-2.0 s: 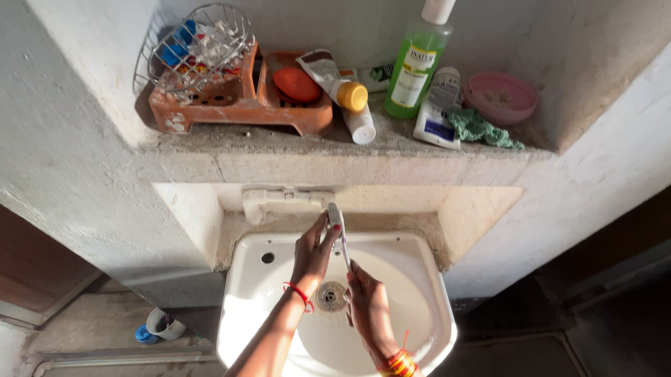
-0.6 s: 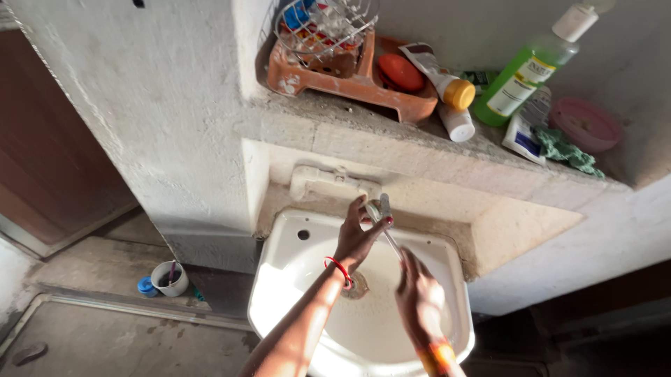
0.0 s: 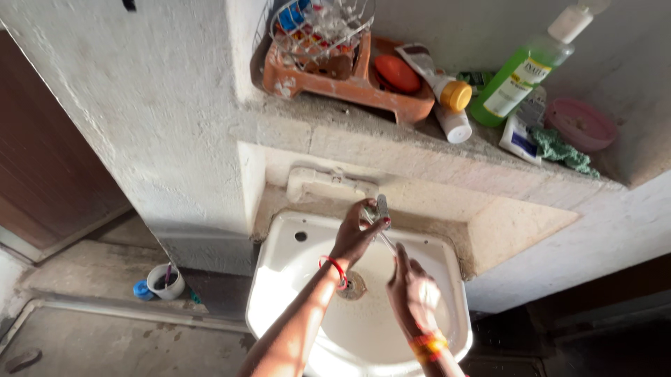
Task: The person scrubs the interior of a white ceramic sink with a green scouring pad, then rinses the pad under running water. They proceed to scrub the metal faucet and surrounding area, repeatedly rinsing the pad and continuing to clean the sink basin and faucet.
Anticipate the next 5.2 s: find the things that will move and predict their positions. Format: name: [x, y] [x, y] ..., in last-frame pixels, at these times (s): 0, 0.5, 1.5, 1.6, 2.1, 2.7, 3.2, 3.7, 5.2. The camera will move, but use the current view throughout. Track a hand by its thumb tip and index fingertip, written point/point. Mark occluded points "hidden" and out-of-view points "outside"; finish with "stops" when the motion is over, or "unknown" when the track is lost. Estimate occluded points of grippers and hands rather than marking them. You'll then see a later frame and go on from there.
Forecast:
white and purple toothbrush: [389, 242] [396, 250] [389, 237] [391, 237] [390, 250] [401, 252] [389, 237] [397, 253] [390, 239]
left hand: [389, 223]/[374, 201] [387, 226]/[361, 195] [380, 240]/[364, 202] [379, 241]/[365, 203] stops

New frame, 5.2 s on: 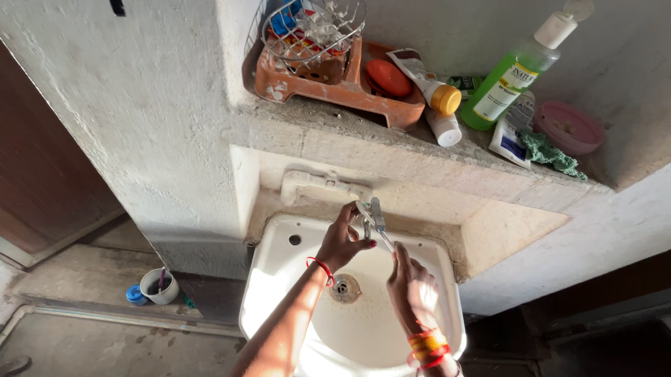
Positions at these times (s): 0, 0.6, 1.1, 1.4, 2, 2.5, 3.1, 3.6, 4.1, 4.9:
white and purple toothbrush: [387, 241] [392, 242] [397, 250] [392, 245] [415, 265] [384, 258] [380, 266] [379, 252] [379, 269] [377, 246]
right hand: [404, 267]/[404, 253] [408, 265]/[407, 250] [408, 268]/[407, 252] [403, 262]/[404, 248] [429, 287]/[425, 287] [391, 265]/[372, 264] [385, 260]/[372, 265] [384, 264]/[373, 268] [387, 285]/[375, 295] [384, 266]/[385, 265]

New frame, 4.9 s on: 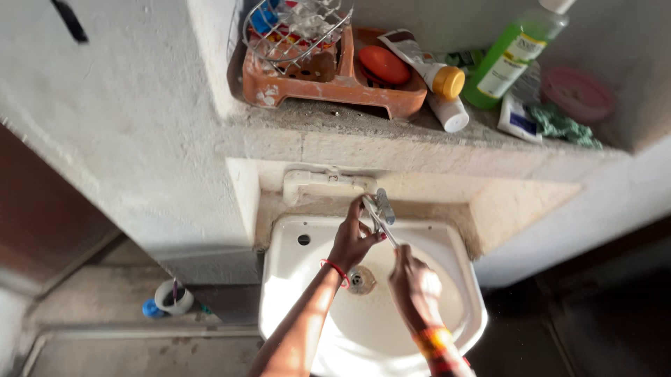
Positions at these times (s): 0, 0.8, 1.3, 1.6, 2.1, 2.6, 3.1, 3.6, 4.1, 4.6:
white and purple toothbrush: [390, 237] [393, 249] [387, 237] [387, 239] [398, 256] [377, 225] [363, 213] [360, 221] [367, 212] [369, 216]
left hand: [384, 237]/[368, 194] [382, 237]/[371, 190] [383, 243]/[368, 187] [384, 240]/[374, 191] [384, 241]/[374, 195] [383, 236]/[369, 197] [359, 218]/[363, 219] [357, 225]/[360, 227] [363, 224]/[361, 224] [365, 225]/[364, 225]
right hand: [400, 257]/[401, 255] [396, 276]/[395, 269] [395, 262]/[398, 260] [396, 262]/[398, 260] [405, 271]/[405, 267] [372, 254]/[383, 245] [393, 211]/[402, 200] [399, 199]/[385, 197] stops

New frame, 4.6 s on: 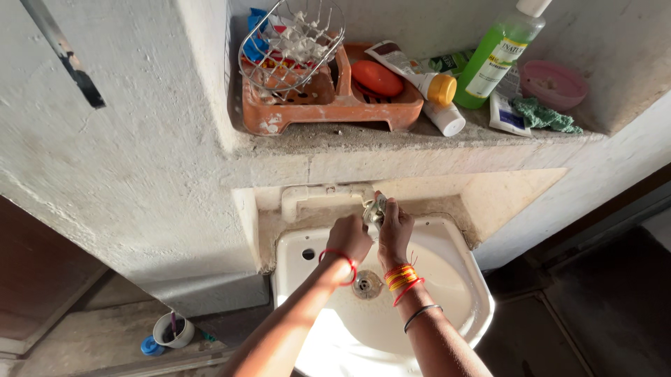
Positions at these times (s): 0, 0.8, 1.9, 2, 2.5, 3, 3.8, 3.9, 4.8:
white and purple toothbrush: [367, 217] [367, 213] [369, 220] [368, 217] [369, 219] [373, 230] [406, 226] [418, 229] [422, 234]
left hand: [364, 226]/[363, 226] [371, 231]/[369, 230] [372, 239]/[371, 239] [372, 235]/[373, 236] [374, 223]/[370, 235] [379, 225]/[385, 238] [369, 181]/[388, 197] [370, 182]/[390, 199] [380, 190]/[387, 203]
right hand: [392, 196]/[377, 193] [390, 196]/[375, 192] [389, 199]/[374, 192] [390, 199]/[374, 193] [390, 198]/[374, 191] [388, 217]/[377, 224] [420, 237]/[419, 237] [425, 238]/[422, 236] [429, 251]/[420, 252]

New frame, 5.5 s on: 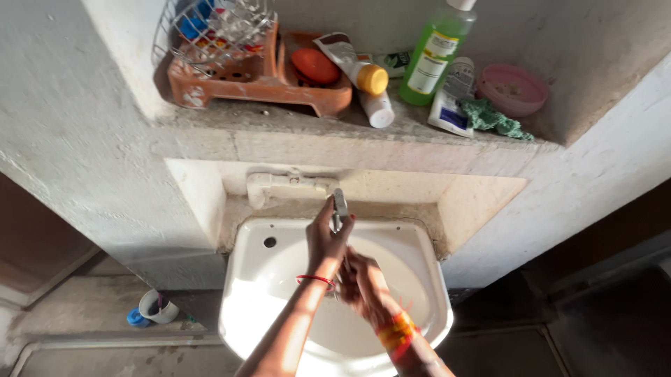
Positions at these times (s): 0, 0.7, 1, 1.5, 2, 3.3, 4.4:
left hand: [352, 215]/[334, 193] [341, 222]/[335, 207] [315, 220]/[328, 216] [340, 208]/[334, 197] stops
right hand: [351, 245]/[355, 266] [358, 240]/[357, 258] [361, 242]/[360, 261] [356, 243]/[360, 265] [357, 235]/[367, 259] stops

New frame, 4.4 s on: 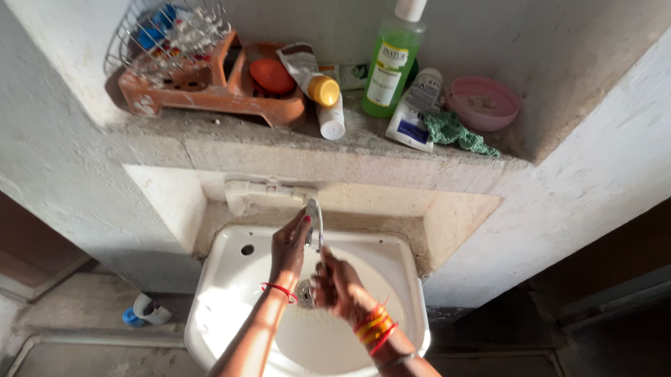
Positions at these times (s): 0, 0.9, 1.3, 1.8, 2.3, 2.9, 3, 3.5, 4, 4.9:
white and purple toothbrush: [321, 241] [320, 237] [317, 238] [311, 240] [287, 239] [275, 221] [273, 220] [273, 219] [271, 221] [283, 222]
left hand: [309, 217]/[307, 206] [309, 225]/[306, 211] [291, 246]/[286, 225] [280, 250]/[289, 245] [285, 235]/[291, 249] [262, 234]/[269, 235] [261, 234]/[265, 235] [253, 235]/[264, 232] [254, 241]/[259, 243] [275, 228]/[276, 222]
right hand: [326, 244]/[330, 274] [326, 248]/[325, 277] [325, 259]/[333, 271] [313, 251]/[322, 262] [305, 256]/[307, 247] [316, 227]/[310, 218] [318, 226]/[311, 219] [312, 230]/[306, 222] [316, 231]/[308, 215] [320, 229]/[308, 218]

